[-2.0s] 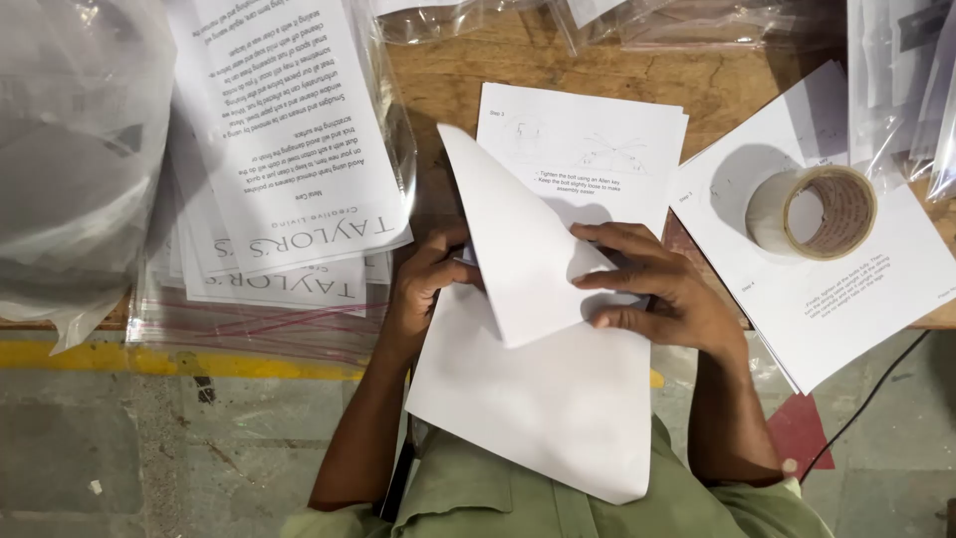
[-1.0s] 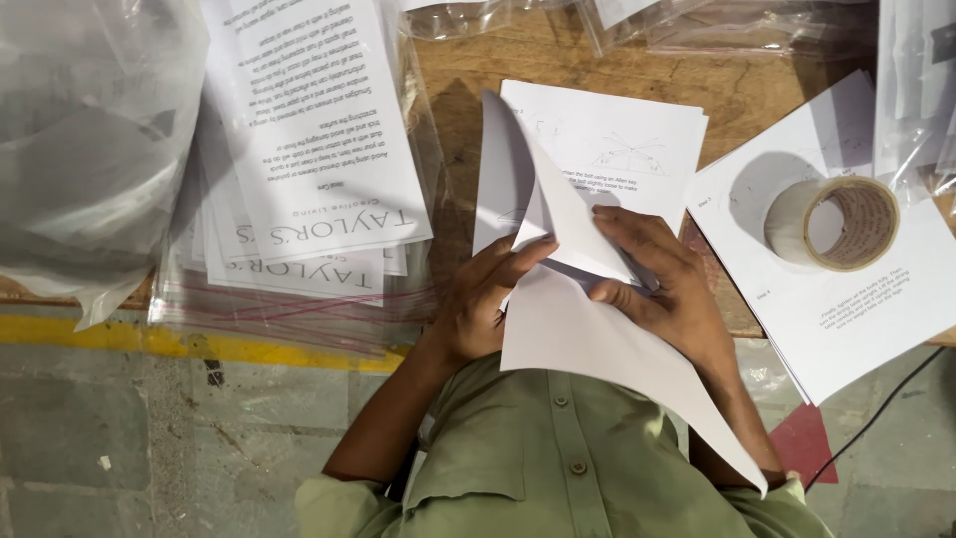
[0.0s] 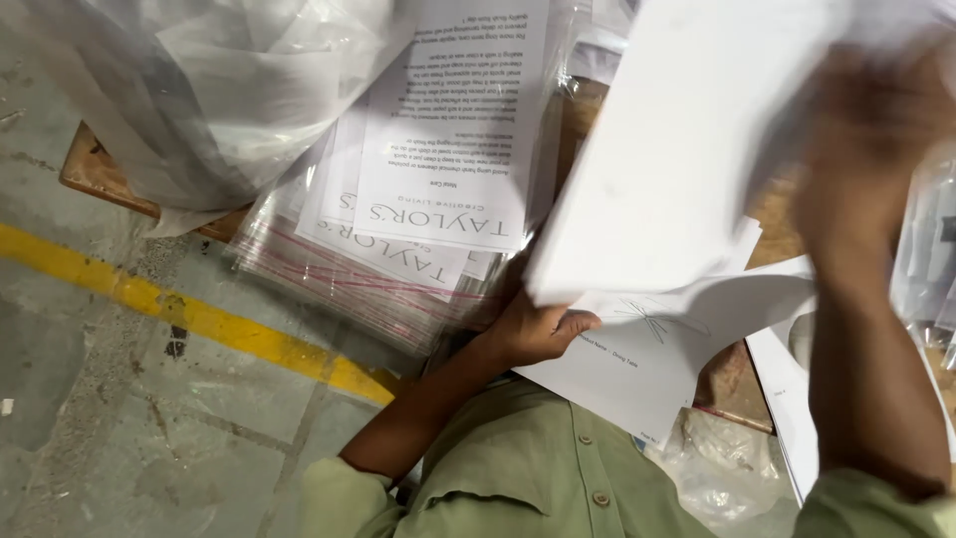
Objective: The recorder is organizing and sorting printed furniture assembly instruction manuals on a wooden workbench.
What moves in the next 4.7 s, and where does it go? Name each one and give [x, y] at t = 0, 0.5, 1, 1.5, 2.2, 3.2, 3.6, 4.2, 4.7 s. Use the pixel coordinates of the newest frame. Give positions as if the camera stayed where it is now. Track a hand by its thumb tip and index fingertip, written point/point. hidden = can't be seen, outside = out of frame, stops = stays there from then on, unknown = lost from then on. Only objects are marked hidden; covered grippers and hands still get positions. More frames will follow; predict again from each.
parts list sheet: [680, 134] [518, 114] [429, 124] [442, 103] stops
dining table manual cover sheet: [650, 332] [646, 321] [658, 337] [674, 349] [687, 374] [673, 361] [675, 359] [671, 356] [669, 341]
stack of assembly manual pages: [641, 241] [649, 226] [662, 245] [626, 253] [632, 271] [627, 265] [629, 266] [632, 272] [628, 273]
left hand: [597, 322]/[600, 277] [597, 339]/[610, 285] [598, 340]/[603, 285] [599, 334]/[631, 303] [606, 335]/[623, 311] [566, 325]/[608, 315] [566, 323]/[608, 313] [566, 325]/[606, 314] [586, 334]/[604, 311]
right hand: [833, 114]/[834, 96] [593, 104]/[618, 25] [485, 99]/[546, 17] [799, 338]/[764, 214] [703, 330]/[693, 307] [706, 250]/[752, 212] [707, 250]/[756, 200] [714, 250]/[745, 204] [770, 271]/[785, 211]

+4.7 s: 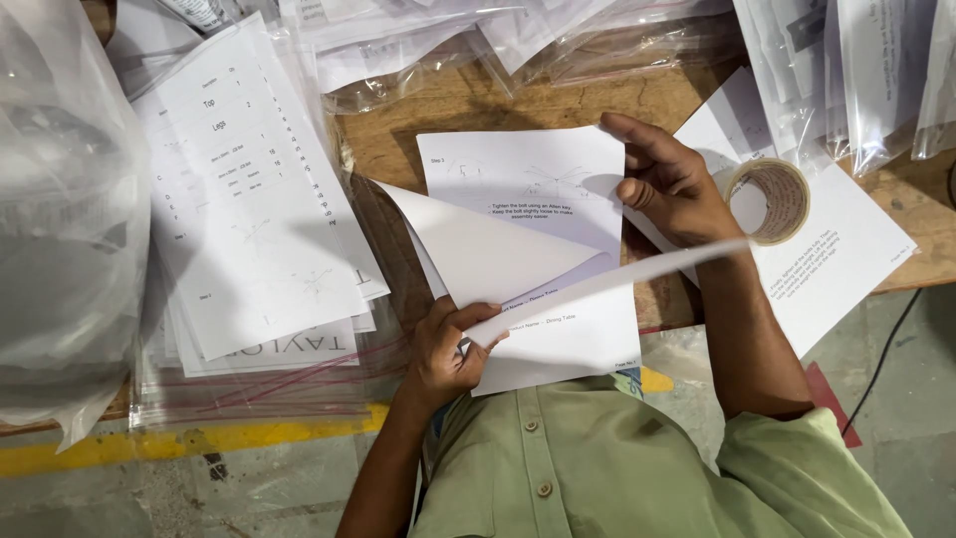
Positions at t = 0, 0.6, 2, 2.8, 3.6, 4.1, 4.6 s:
step 3 and 4 instruction sheet: [545, 233] [537, 228] [539, 255] [669, 134] [834, 152] [716, 163] [761, 166]
dining table manual cover sheet: [568, 302] [584, 326] [563, 326] [560, 302] [533, 247] [510, 249] [514, 255]
stack of assembly manual pages: [500, 257] [500, 256] [515, 211] [500, 252] [477, 197] [460, 160] [460, 160]
left hand: [493, 332]/[489, 309] [483, 329]/[492, 311] [515, 343]/[496, 311] [506, 347]/[496, 315] [461, 287]/[466, 292] [447, 279]/[450, 300] [444, 285]/[454, 288]
right hand: [618, 195]/[608, 125] [613, 204]/[597, 133] [578, 275]/[558, 239] [726, 184]/[716, 188] [849, 176]/[919, 137] [807, 170]/[807, 172] [881, 186]/[865, 204]

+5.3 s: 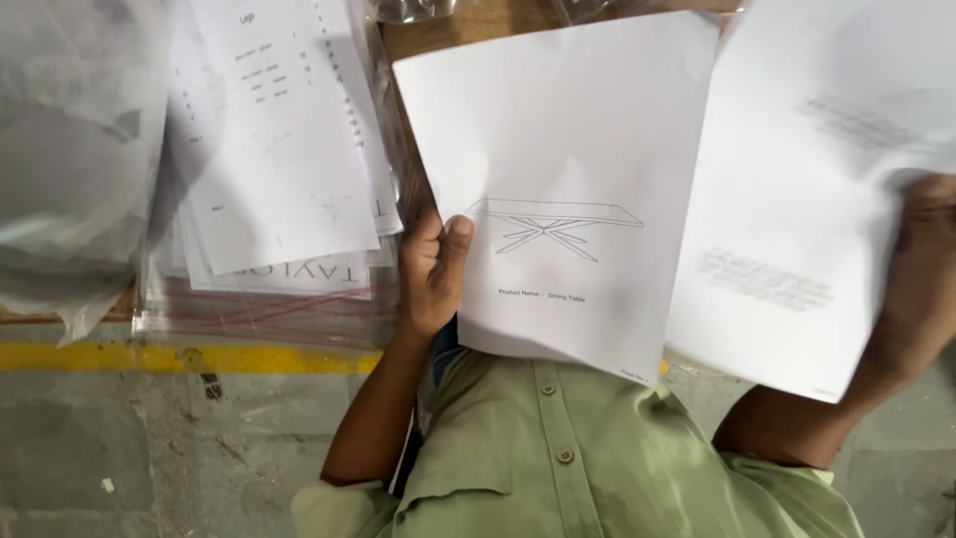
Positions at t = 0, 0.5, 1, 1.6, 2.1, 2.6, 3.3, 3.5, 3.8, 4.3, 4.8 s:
parts list sheet: [272, 117] [272, 117] [272, 117] [272, 117] [272, 117] [272, 117] [274, 130] [379, 108] [591, 5] [639, 88] [629, 131]
step 3 and 4 instruction sheet: [807, 187] [735, 186] [611, 85] [589, 204] [577, 206] [561, 199] [540, 190] [577, 187] [595, 223] [507, 195] [497, 195]
dining table manual cover sheet: [560, 202] [559, 195] [580, 221] [592, 304] [591, 292] [573, 265] [551, 278] [579, 267] [600, 299] [579, 280] [525, 293]
left hand: [463, 224]/[478, 220] [468, 214]/[465, 235] [490, 229]/[480, 212] [497, 267]/[486, 246] [480, 258]/[503, 240] [495, 252]/[497, 234] [496, 256]/[499, 238] [508, 254]/[512, 238] [506, 250]/[508, 246] [506, 255]/[499, 243] [465, 235]/[467, 234]
right hand: [866, 192]/[857, 195] [766, 160]/[759, 181] [695, 168]/[673, 149] [670, 180]/[647, 165] [691, 127]/[702, 89] [378, 219]/[308, 177] [357, 178]/[345, 175] [456, 31]/[426, 34] [755, 63]/[742, 31] [720, 220]/[728, 198] [722, 248]/[702, 231]

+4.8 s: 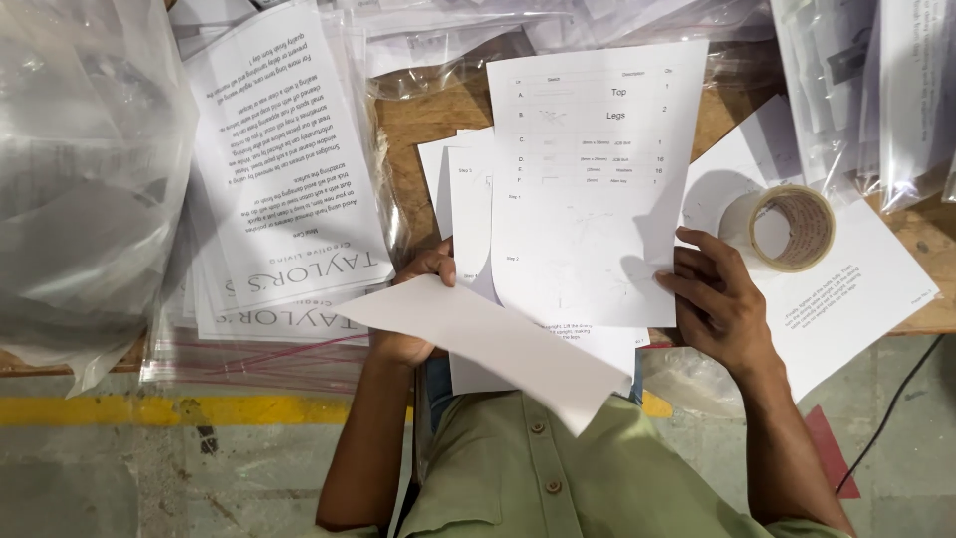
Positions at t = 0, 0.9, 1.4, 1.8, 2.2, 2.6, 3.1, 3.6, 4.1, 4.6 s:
parts list sheet: [590, 187] [608, 190] [595, 206] [570, 232] [552, 248] stops
step 3 and 4 instruction sheet: [472, 247] [484, 239] [474, 237] [463, 200] hidden hidden hidden hidden hidden hidden
dining table manual cover sheet: [500, 336] [452, 388] [456, 371] [525, 314] [534, 323] [549, 378] [558, 380] stops
left hand: [442, 284]/[446, 283] [438, 283]/[458, 274] [454, 279]/[459, 268] [461, 275]/[460, 265] [460, 293]/[456, 285] [468, 302]/[466, 305] [472, 295]/[468, 307] [471, 293]/[471, 307] stops
right hand: [681, 289]/[660, 275] [694, 288]/[681, 279] [672, 297]/[660, 291] [669, 319]/[649, 309] [657, 335]/[639, 325] [669, 341]/[635, 318] [642, 315]/[638, 302] [638, 320]/[636, 310] [635, 321]/[632, 304] [655, 332]/[637, 308]

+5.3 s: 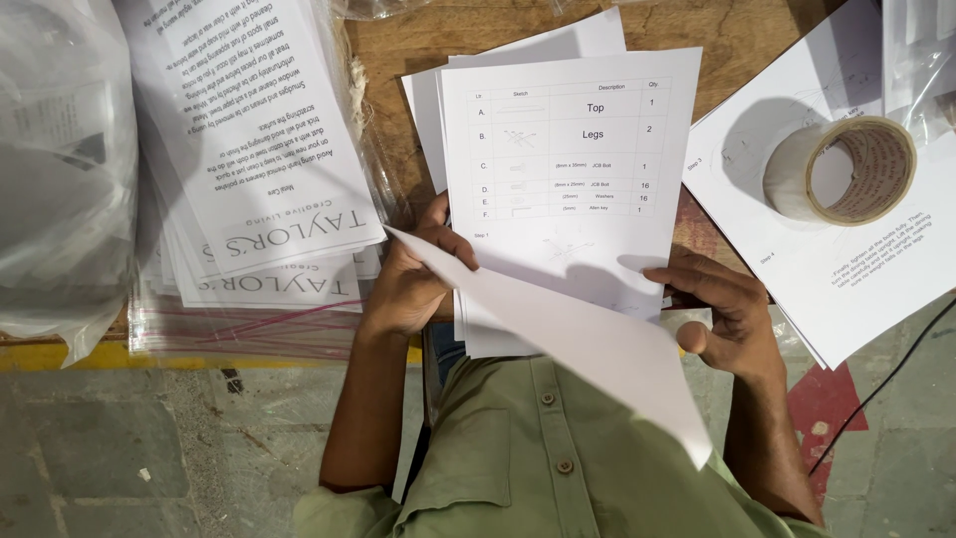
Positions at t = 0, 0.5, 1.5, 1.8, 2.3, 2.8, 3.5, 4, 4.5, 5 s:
dining table manual cover sheet: [568, 329] [544, 218] [534, 434] [529, 414] [525, 427] [527, 412] [578, 411] [554, 408] [560, 400] [541, 403]
stack of assembly manual pages: [424, 127] [424, 127] [538, 182] [556, 188] [558, 190] [565, 198] [580, 208] [568, 202] [555, 199] [560, 199]
left hand: [471, 278]/[465, 266] [488, 275]/[450, 215] [482, 367]/[495, 368] [443, 303]/[501, 326] [479, 288]/[519, 294] [536, 277]/[568, 266] [525, 291]/[542, 240] [502, 289]/[519, 243] [498, 280]/[514, 232] [498, 284]/[511, 232]
right hand: [680, 336]/[655, 273] [693, 341]/[670, 251] [608, 219]/[650, 167] [593, 302]/[581, 273] [552, 352]/[551, 310] [633, 242]/[701, 181] [652, 211]/[673, 203] [656, 126]/[741, 54] [602, 213]/[624, 148] [597, 287]/[594, 261]

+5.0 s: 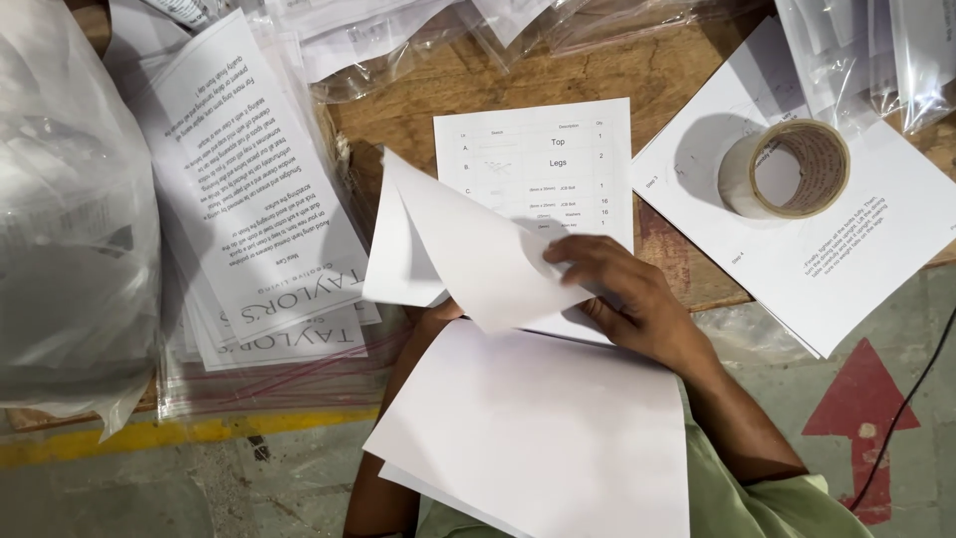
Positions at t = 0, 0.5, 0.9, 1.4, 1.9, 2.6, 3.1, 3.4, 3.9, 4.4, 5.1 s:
dining table manual cover sheet: [538, 426] [529, 431] [537, 438] [605, 354] [629, 445] [616, 433] [614, 439] [614, 437] [617, 441] [614, 441] [636, 438]
stack of assembly manual pages: [530, 232] [526, 238] [534, 231] [531, 210] [533, 211] [528, 212] [526, 207] [524, 208] [528, 218] [526, 223] [539, 221]
left hand: [485, 315]/[491, 267] [484, 321]/[493, 276] [482, 309]/[491, 282] [524, 374]/[545, 325] [520, 396]/[555, 379] [505, 384]/[536, 365] [515, 382]/[536, 367] [513, 381]/[538, 364] [509, 384]/[534, 367] [519, 389]/[536, 371] [479, 399]/[511, 393]
right hand: [572, 306]/[564, 282] [588, 264]/[607, 273] [610, 237]/[635, 281] [635, 217]/[641, 238] [635, 215]/[644, 252] [633, 223]/[634, 199] [598, 230]/[590, 243] [600, 234]/[587, 247] [579, 332]/[554, 307] [596, 280]/[594, 260] [604, 273]/[608, 249]

